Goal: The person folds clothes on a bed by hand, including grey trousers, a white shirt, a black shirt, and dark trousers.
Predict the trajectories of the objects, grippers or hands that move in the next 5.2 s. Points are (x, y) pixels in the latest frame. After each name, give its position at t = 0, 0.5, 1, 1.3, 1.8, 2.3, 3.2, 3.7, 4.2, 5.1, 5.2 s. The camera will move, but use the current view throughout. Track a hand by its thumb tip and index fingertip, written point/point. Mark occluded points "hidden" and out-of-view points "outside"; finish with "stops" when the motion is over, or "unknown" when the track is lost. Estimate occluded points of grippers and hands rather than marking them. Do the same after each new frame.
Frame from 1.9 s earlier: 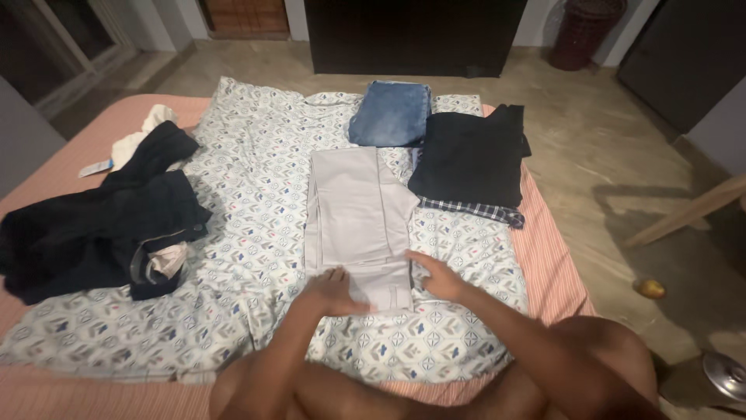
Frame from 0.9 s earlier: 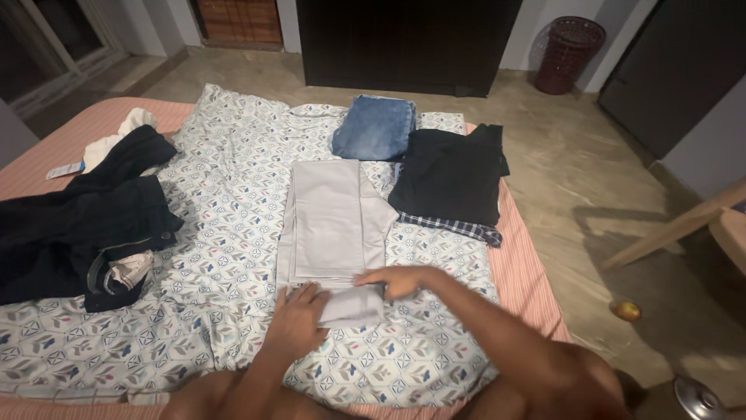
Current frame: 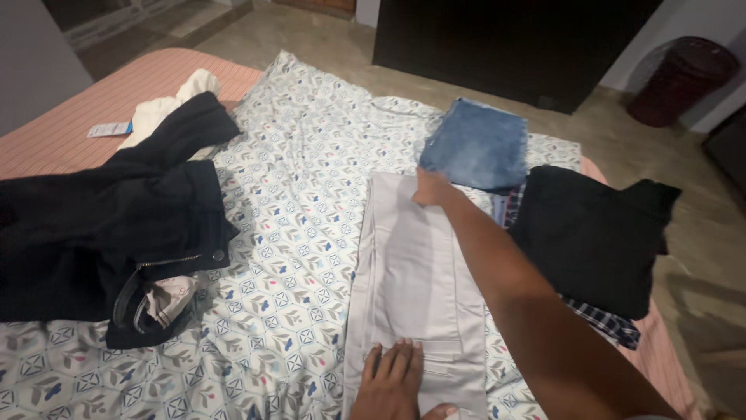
light grey trousers: (416, 297) (422, 248) (416, 275) (430, 279) (435, 272) (435, 272) (435, 272) (435, 272) (435, 272) (433, 275) (432, 258)
left hand: (452, 409)/(412, 346) (456, 399)/(422, 343) (447, 386)/(417, 337) (449, 398)/(425, 356) (420, 318)/(414, 282) (402, 273)/(406, 234) (414, 261)/(409, 231) (414, 263)/(408, 233) (416, 259)/(409, 230) (406, 258)/(388, 230) (394, 240)/(383, 230)
right hand: (417, 197)/(418, 176) (443, 117)/(448, 108) (440, 232)/(431, 221) (432, 355)/(419, 332) (439, 351)/(441, 339) (375, 282)/(387, 242) (434, 302)/(435, 269) (502, 295)/(500, 286) (570, 298)/(564, 271) (469, 333)/(434, 302) (461, 294)/(443, 268)

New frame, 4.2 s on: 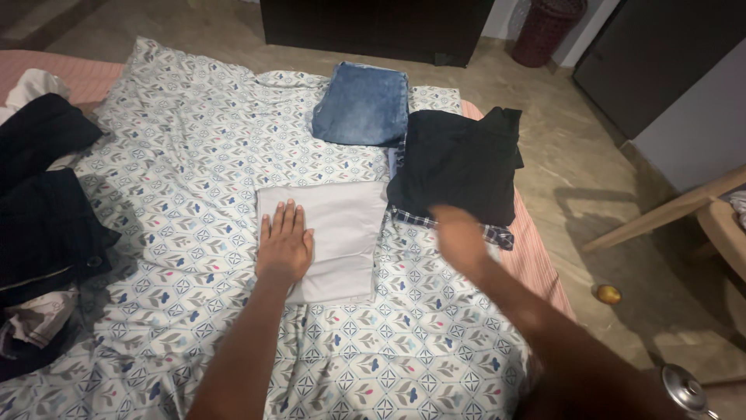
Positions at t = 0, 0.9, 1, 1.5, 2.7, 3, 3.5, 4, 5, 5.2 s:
light grey trousers: (326, 241) (321, 241) (313, 226) (313, 200) (301, 240) (301, 240) (301, 240) (319, 180) (332, 214) (314, 197)
left hand: (308, 232)/(298, 206) (302, 233)/(282, 211) (282, 218)/(276, 212) (250, 154)/(213, 137) (280, 248)/(261, 223) (289, 246)/(280, 220) (283, 260)/(261, 237) (316, 221)/(308, 220) (311, 236)/(322, 242) (290, 227)/(318, 233)
right hand: (440, 232)/(433, 211) (365, 284)/(328, 265) (348, 251)/(327, 232) (333, 126)/(347, 117) (325, 287)/(334, 244) (341, 280)/(345, 246) (348, 290)/(326, 259) (379, 227)/(390, 182) (347, 270)/(347, 226) (354, 232)/(341, 198)

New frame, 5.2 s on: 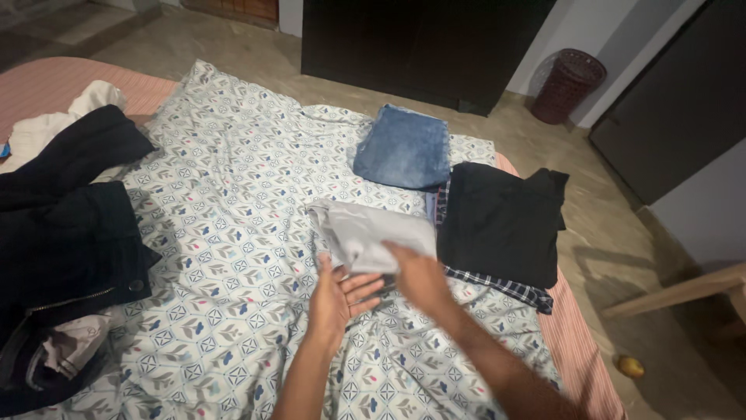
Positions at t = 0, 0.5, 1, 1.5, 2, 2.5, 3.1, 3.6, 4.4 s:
light grey trousers: (375, 237) (433, 74) (409, 124) stops
dark navy trousers: (68, 247) (68, 247) (68, 247) (68, 247) (13, 275) (373, 177) (357, 202) (334, 201) (82, 264)
left hand: (338, 261)/(361, 268) (307, 272)/(347, 269) (334, 272)/(351, 268) (309, 262)/(328, 253) (276, 271)/(296, 251) (304, 273)/(305, 264) (347, 273)/(329, 254) (366, 285)/(358, 284) (271, 265)/(281, 262)
right hand: (399, 272)/(389, 236) (462, 59)/(465, 44) (382, 183)/(396, 151) (359, 215)/(353, 193) (125, 287)/(66, 262) (444, 208)/(459, 216) (414, 302)/(426, 272) (388, 237)/(393, 233) (5, 177)/outside

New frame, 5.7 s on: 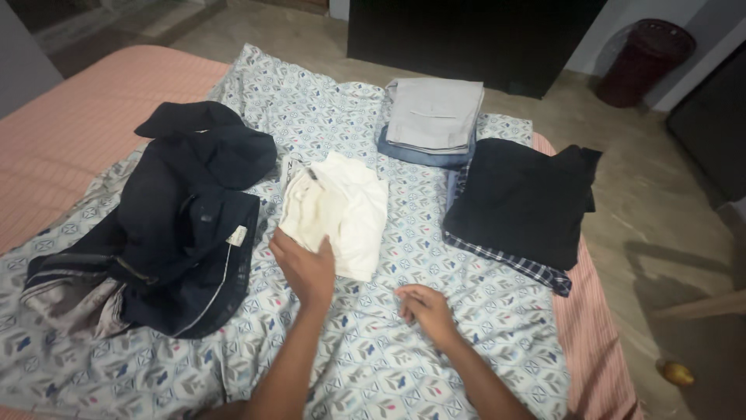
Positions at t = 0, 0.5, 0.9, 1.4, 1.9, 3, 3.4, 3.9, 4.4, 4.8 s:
white shorts with tag: (335, 216) (396, 169) (379, 246) (414, 228) (395, 148) (390, 220) (394, 228) (395, 241) (395, 241) (398, 249)
left hand: (325, 240)/(283, 231) (404, 154)/(409, 126) (399, 290)/(395, 265) (330, 272)/(327, 246) (311, 79)/(311, 70) (324, 294)/(326, 281) (406, 292)/(400, 267) (455, 306)/(449, 277) (456, 309)/(453, 283) (453, 312)/(449, 284)
right hand: (403, 299)/(395, 296) (489, 204)/(526, 168) (402, 301)/(411, 287) (526, 252)/(553, 222) (522, 126)/(521, 123) (477, 314)/(467, 297) (467, 307)/(476, 313) (447, 302)/(447, 275) (425, 246)/(433, 214) (474, 187)/(484, 177)

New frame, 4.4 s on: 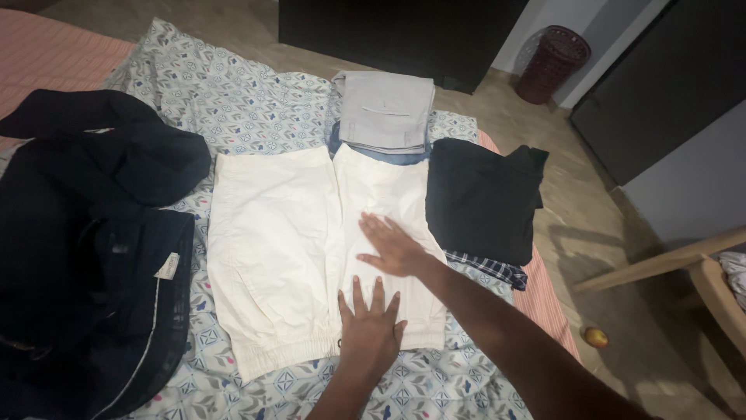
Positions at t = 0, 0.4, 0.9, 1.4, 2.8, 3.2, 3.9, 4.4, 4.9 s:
white shorts with tag: (326, 257) (330, 260) (331, 261) (330, 260) (336, 263) stops
left hand: (404, 322)/(397, 293) (400, 325)/(392, 294) (401, 320)/(390, 290) (401, 318)/(390, 289) (311, 270)/(295, 245) (295, 281)/(260, 258) (290, 276)/(251, 256) (291, 274)/(250, 248) (313, 304)/(253, 263)
right hand: (360, 255)/(364, 219) (402, 185)/(410, 173) (398, 204)/(395, 201) (405, 180)/(401, 182) (341, 211)/(334, 182) (243, 285)/(215, 251) (242, 197)/(252, 170) (218, 163)/(220, 163) (250, 266)/(228, 235)

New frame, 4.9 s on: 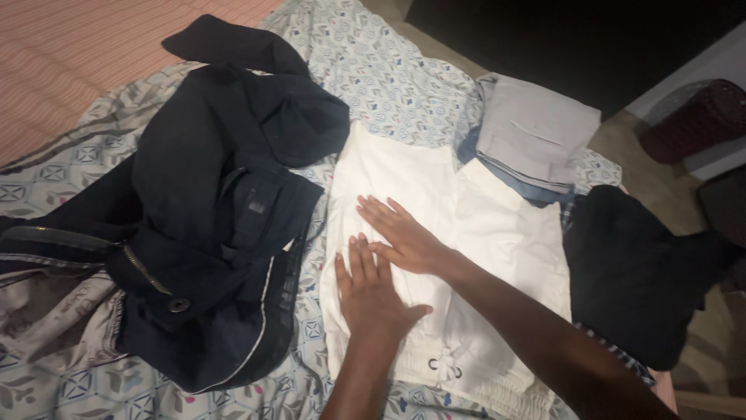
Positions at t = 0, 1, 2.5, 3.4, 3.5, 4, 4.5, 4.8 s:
white shorts with tag: (449, 268) (449, 268) (453, 253) (457, 256) (458, 258) stops
left hand: (429, 311)/(376, 245) (414, 277)/(383, 239) (402, 325)/(389, 319) (416, 324)/(404, 315) (416, 322)/(405, 314) (419, 323)/(408, 312) (424, 325)/(414, 316) (426, 326)/(415, 316)
right hand: (370, 247)/(358, 207) (439, 256)/(449, 223) (472, 369)/(460, 344) (476, 340)/(467, 342) (471, 344)/(464, 348) (473, 343)/(465, 346) (474, 374)/(470, 339) (449, 382)/(451, 348)

